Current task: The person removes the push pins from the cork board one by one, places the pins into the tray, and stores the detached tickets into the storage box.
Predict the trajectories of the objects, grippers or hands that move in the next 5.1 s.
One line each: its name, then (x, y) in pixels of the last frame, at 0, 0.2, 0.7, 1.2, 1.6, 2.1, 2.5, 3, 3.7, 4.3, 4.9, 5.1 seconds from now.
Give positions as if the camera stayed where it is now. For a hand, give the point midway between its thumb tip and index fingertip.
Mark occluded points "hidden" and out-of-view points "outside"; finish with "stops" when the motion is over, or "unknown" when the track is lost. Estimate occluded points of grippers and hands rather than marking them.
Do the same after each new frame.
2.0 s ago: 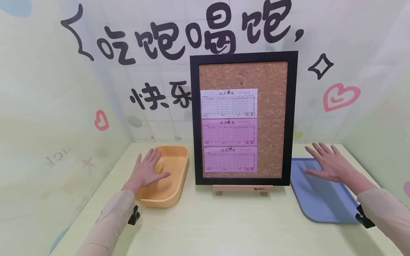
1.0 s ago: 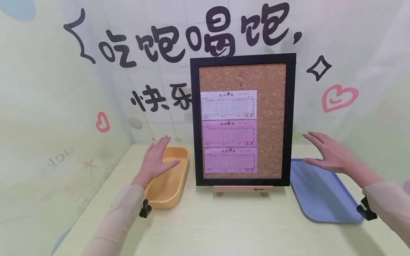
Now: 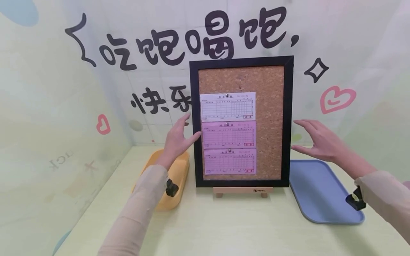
left hand: (190, 122) (191, 117) (195, 107) stops
right hand: (288, 136) (285, 133) (278, 126) (270, 123) (259, 120) (245, 112) (234, 105) (226, 98) (223, 95) stops

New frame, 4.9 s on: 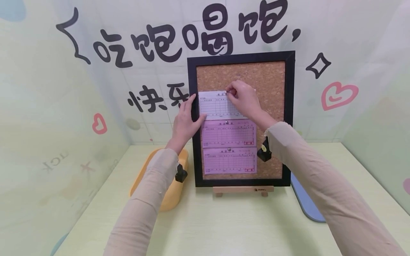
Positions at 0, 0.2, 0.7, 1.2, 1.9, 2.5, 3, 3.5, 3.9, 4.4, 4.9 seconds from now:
left hand: (195, 104) (195, 104) (195, 105) (194, 105) (195, 105) (195, 104) (194, 104) (193, 103) (194, 98) (198, 94) (199, 96)
right hand: (222, 92) (222, 92) (223, 92) (222, 92) (222, 93) (223, 96) (229, 105) (234, 109) stops

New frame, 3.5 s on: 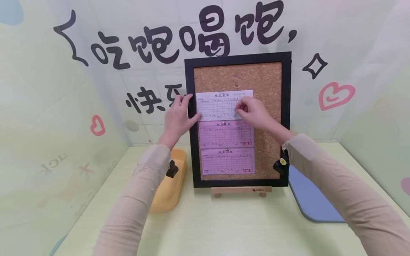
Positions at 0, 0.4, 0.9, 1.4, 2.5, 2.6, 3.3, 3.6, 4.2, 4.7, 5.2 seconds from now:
white paper ticket: (224, 105) (224, 105) (225, 105) (225, 105) (225, 105) (225, 105) (224, 105) (218, 100) (200, 110) (185, 120) (169, 136)
left hand: (191, 104) (192, 99) (195, 95) (196, 97) (196, 97) (195, 97) (192, 97) (186, 97) (166, 111) (151, 126) (138, 146)

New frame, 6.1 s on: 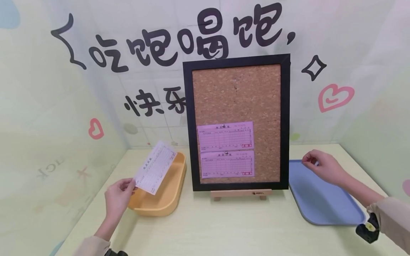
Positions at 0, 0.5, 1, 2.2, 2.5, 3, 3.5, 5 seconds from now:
white paper ticket: (155, 168) (158, 175) (161, 184) (165, 188) stops
left hand: (130, 181) (133, 184) (139, 187) (148, 192) (146, 191) (156, 169) (180, 150) (196, 140)
right hand: (297, 162) (300, 167) (299, 175) (299, 197) (298, 197) (299, 188) (289, 159) (248, 138)

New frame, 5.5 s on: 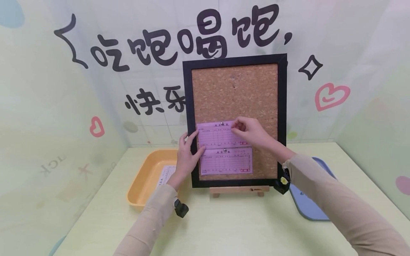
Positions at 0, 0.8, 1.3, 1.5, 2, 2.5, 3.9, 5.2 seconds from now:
right hand: (227, 129) (219, 125) (219, 124) (219, 124) (217, 124) (217, 124) (217, 126) (238, 138)

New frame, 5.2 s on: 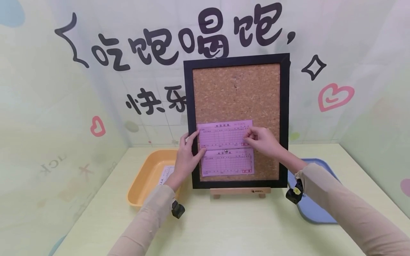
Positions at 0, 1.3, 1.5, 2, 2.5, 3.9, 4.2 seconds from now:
left hand: (197, 139) (192, 130) (194, 126) (198, 126) (200, 129) (198, 128) (193, 127)

